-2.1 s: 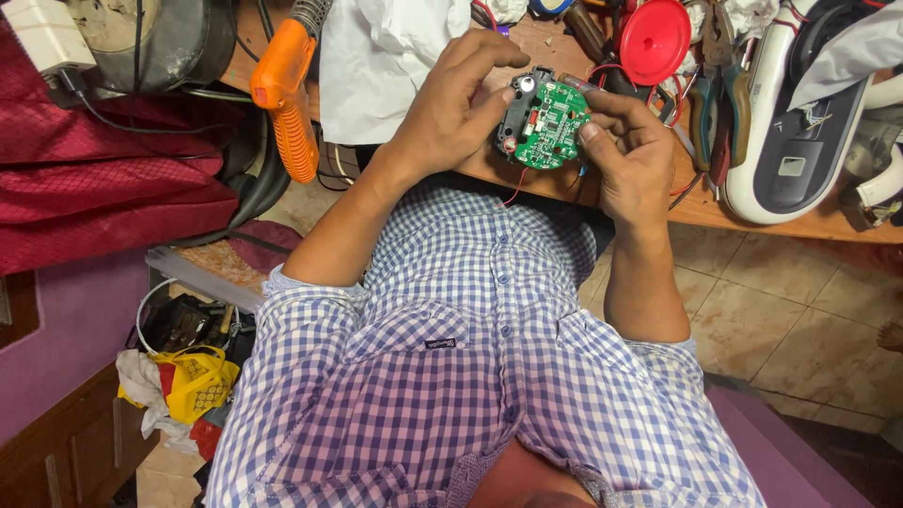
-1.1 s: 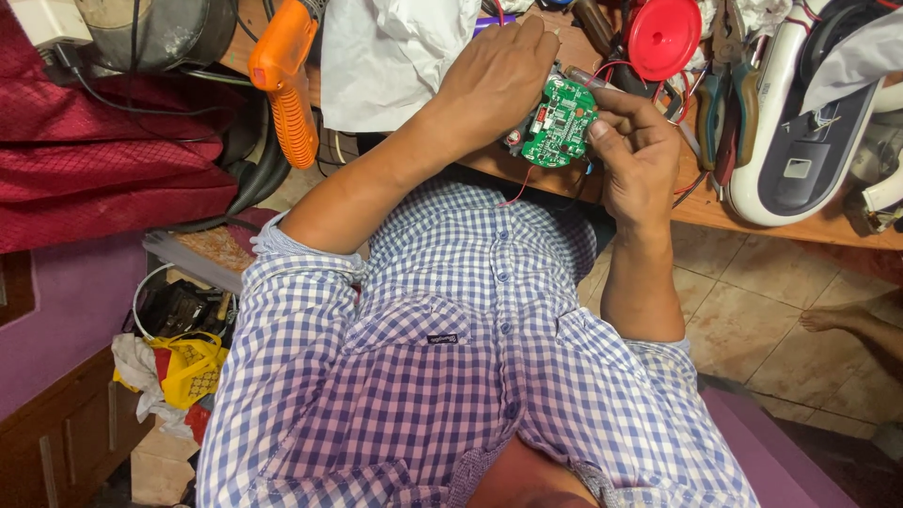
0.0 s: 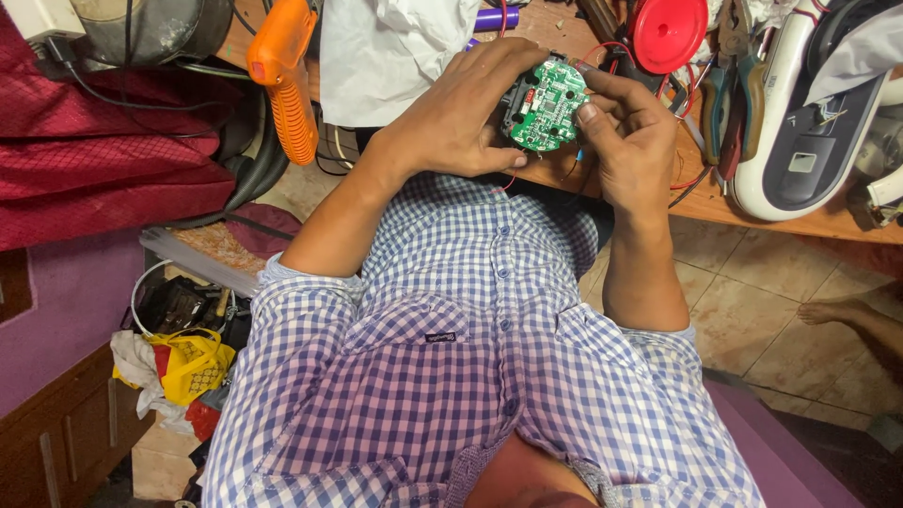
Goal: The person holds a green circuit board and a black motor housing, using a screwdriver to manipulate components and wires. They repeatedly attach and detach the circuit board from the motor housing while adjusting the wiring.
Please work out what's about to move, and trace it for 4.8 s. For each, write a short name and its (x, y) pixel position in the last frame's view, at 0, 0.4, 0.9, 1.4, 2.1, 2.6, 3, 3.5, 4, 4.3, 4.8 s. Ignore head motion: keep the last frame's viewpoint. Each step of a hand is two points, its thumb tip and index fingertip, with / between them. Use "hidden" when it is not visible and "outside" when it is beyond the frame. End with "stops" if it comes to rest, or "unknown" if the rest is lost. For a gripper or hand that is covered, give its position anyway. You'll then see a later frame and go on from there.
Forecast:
green circuit board: (547, 106) (564, 106) (553, 114) (553, 108) (554, 105) (551, 108) (567, 100) (553, 101) (550, 102) stops
left hand: (518, 161)/(542, 53) (507, 143)/(533, 61) (518, 161)/(552, 58) (517, 158)/(534, 52) (521, 153)/(532, 49) (517, 157)/(532, 54) (508, 136)/(523, 46) (498, 140)/(515, 62) (494, 141)/(510, 68) (497, 147)/(508, 60) (504, 156)/(511, 62)
right hand: (585, 107)/(589, 75) (601, 115)/(606, 84) (591, 122)/(595, 85) (597, 142)/(615, 94) (560, 159)/(609, 93) (543, 158)/(593, 84) (555, 147)/(608, 83) (541, 150)/(588, 84) (539, 151)/(586, 87) (531, 150)/(581, 92) (531, 152)/(578, 93)

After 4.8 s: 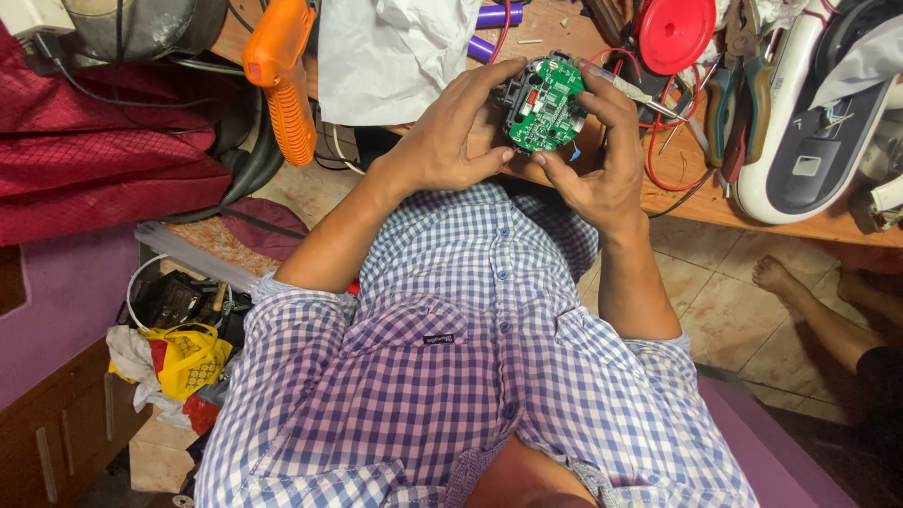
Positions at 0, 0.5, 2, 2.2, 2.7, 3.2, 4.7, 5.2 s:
green circuit board: (546, 104) (540, 110) (547, 105) (545, 104) (544, 106) (546, 107) (567, 109) (576, 121)
black round motor housing: (518, 99) (515, 99) (518, 100) (518, 99) (515, 99) (516, 102) (532, 101) (542, 98)
left hand: (505, 157)/(514, 62) (504, 154)/(514, 64) (508, 160)/(513, 62) (509, 160)/(513, 63) (509, 148)/(511, 62) (508, 146)/(517, 66) (504, 140)/(515, 62) (503, 121)/(522, 39)
right hand: (533, 153)/(581, 95) (531, 159)/(577, 93) (534, 151)/(579, 93) (533, 150)/(577, 91) (534, 152)/(577, 85) (535, 155)/(578, 83) (553, 157)/(602, 94) (560, 169)/(613, 104)

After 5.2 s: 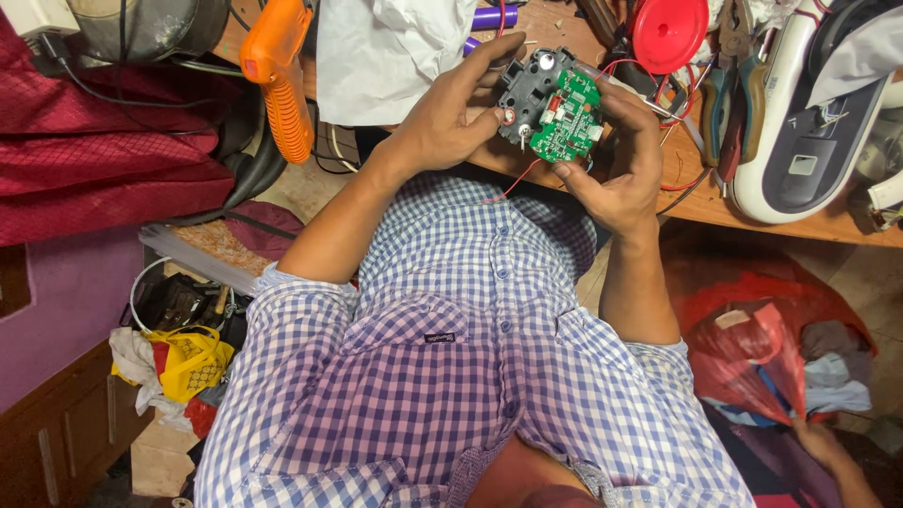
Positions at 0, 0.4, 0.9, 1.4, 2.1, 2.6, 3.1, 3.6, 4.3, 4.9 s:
green circuit board: (570, 117) (638, 96) (653, 103) (620, 99) (554, 95) (549, 94) (546, 94) (546, 94) (583, 92) (536, 120)
black round motor housing: (536, 95) (546, 97) (566, 95) (556, 95) (525, 88) (522, 85) (518, 84) (519, 87) (579, 96) (579, 96)
left hand: (497, 118)/(515, 36) (489, 131)/(503, 45) (536, 97)/(557, 68) (503, 94)/(519, 57) (499, 123)/(504, 55) (496, 124)/(497, 57) (500, 127)/(499, 60) (503, 130)/(501, 62) (558, 105)/(571, 77) (539, 100)/(544, 92)
right hand: (555, 165)/(606, 99) (616, 142)/(682, 87) (632, 143)/(701, 92) (593, 144)/(665, 90) (537, 136)/(588, 82) (532, 141)/(584, 84) (530, 142)/(581, 86) (533, 141)/(579, 78) (669, 118)/(631, 68) (621, 111)/(626, 91)

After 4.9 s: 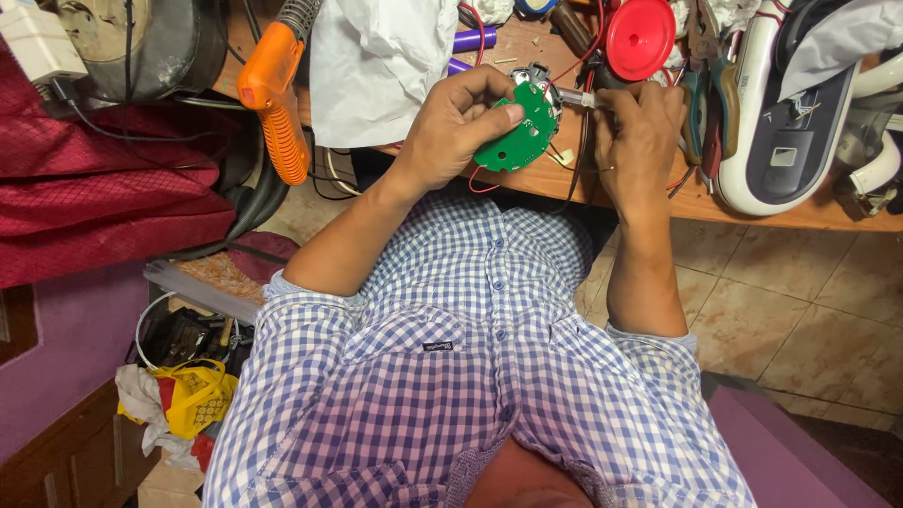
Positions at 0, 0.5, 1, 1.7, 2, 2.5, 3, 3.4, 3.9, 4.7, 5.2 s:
green circuit board: (514, 130) (504, 159) (503, 163) (488, 149) (498, 144) (546, 133) (545, 200) (554, 162) (565, 108) (599, 105) (623, 125)
left hand: (514, 111)/(519, 104) (513, 148)/(520, 138) (518, 148)/(523, 141) (484, 148)/(496, 115) (487, 144)/(492, 115) (524, 141)/(523, 109) (523, 198)/(528, 181) (518, 182)/(521, 182) (487, 128)/(502, 90) (501, 140)/(509, 122) (497, 145)/(514, 106)
right hand: (601, 116)/(602, 98) (579, 153)/(573, 136) (551, 163)/(545, 156) (673, 48)/(680, 27) (648, 50)/(647, 38) (589, 177)/(580, 141) (600, 182)/(565, 164) (601, 155)/(571, 146) (586, 117)/(598, 102) (625, 111)/(617, 90) (651, 133)/(652, 116)

